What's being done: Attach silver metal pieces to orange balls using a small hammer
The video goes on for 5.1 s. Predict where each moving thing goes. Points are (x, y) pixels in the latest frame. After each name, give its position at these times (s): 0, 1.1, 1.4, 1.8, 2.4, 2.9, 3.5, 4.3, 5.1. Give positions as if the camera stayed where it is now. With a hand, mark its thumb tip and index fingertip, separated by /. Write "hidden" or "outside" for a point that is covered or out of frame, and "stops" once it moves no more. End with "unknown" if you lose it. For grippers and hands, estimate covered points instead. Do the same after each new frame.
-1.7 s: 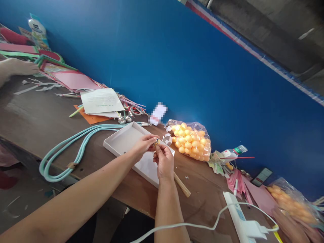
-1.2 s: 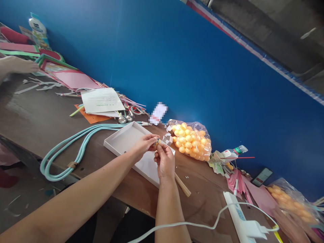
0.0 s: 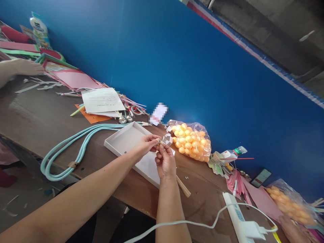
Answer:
small hammer with wooden handle: (178, 179) (178, 179) (178, 179) (178, 179) (178, 179) (178, 179) (178, 179) (178, 179) (168, 171)
orange ball with silver metal cap: (159, 143) (160, 143) (160, 143) (160, 143) (159, 143) (159, 143) (159, 143) (159, 143) (151, 138)
left hand: (162, 139)/(161, 139) (163, 139)/(161, 138) (163, 139)/(161, 139) (163, 139)/(161, 139) (162, 139)/(161, 139) (162, 139)/(161, 139) (161, 140)/(161, 139) (161, 142)/(161, 141) (154, 131)/(152, 132)
right hand: (160, 146)/(161, 145) (160, 145)/(161, 145) (161, 145)/(161, 145) (161, 145)/(161, 146) (161, 146)/(161, 146) (161, 145)/(161, 146) (160, 145)/(160, 146) (159, 144)/(160, 148) (159, 159)/(159, 154)

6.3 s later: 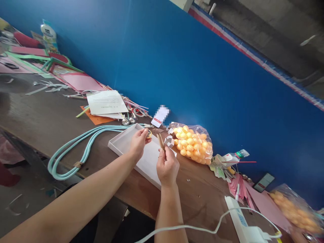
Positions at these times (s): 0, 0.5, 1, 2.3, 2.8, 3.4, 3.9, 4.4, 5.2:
small hammer with wooden handle: (164, 151) (163, 151) (163, 151) (161, 151) (161, 152) (161, 152) (160, 153) (161, 152) (167, 166)
right hand: (162, 151)/(163, 144) (161, 151)/(162, 145) (162, 151)/(162, 144) (160, 152)/(160, 145) (160, 152)/(159, 145) (159, 152)/(159, 144) (159, 152)/(158, 145) (159, 151)/(159, 145) (161, 157)/(160, 152)

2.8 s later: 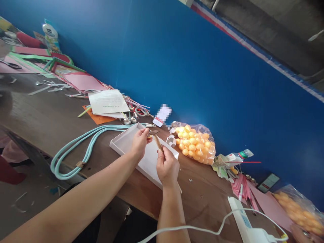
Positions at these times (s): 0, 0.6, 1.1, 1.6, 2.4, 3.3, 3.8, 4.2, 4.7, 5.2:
small hammer with wooden handle: (163, 152) (162, 152) (162, 153) (162, 152) (169, 166) (170, 168) (184, 186) stops
tiny silver metal piece: (191, 180) (191, 180) (191, 180) (191, 180) (191, 180) (191, 180) (191, 180) (192, 177) (194, 172) (196, 168)
right hand: (161, 151)/(161, 144) (161, 152)/(160, 144) (160, 152)/(160, 144) (161, 151)/(161, 144) (162, 157)/(162, 152) (164, 151)/(163, 148) (198, 162)/(195, 160) (191, 179)/(189, 179) (191, 179)/(189, 178) (197, 167)/(197, 165)

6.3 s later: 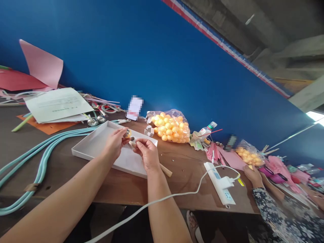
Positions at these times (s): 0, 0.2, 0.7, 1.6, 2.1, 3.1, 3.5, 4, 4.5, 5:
orange ball with silver metal cap: (127, 134) (129, 135) (132, 134) (138, 136) (139, 137) stops
left hand: (127, 129)/(128, 128) (129, 129)/(130, 129) (132, 127)/(135, 129) (138, 133)/(140, 131) (140, 134)/(142, 132) (140, 134)/(142, 133) stops

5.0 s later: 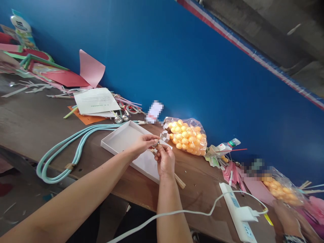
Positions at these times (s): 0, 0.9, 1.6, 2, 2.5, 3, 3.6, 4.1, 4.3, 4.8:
small hammer with wooden handle: (177, 178) (177, 178) (177, 178) (177, 178) (164, 164) (160, 146) (157, 146) (157, 147) stops
orange ball with silver metal cap: (157, 143) (157, 142) (157, 142) (154, 137) (146, 132) (143, 132) stops
left hand: (161, 140)/(161, 139) (160, 138)/(161, 138) (160, 138)/(161, 138) (157, 134)/(156, 134) (146, 126)/(146, 127) stops
right hand: (159, 144)/(160, 146) (160, 143)/(161, 146) (160, 143)/(161, 146) (160, 144)/(162, 145) (157, 155)/(157, 151) (160, 147)/(161, 141) (157, 147)/(159, 140) stops

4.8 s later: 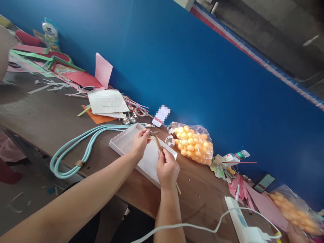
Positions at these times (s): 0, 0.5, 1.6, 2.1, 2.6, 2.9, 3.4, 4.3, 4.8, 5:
small hammer with wooden handle: (162, 153) (162, 153) (162, 153) (162, 153) (162, 155) (162, 155) (165, 164) (168, 169) stops
right hand: (162, 152)/(162, 146) (162, 152)/(163, 146) (161, 153)/(162, 147) (161, 152)/(162, 147) (159, 153)/(160, 147) (160, 153)/(160, 147) (161, 156)/(160, 152) (157, 154)/(156, 152) stops

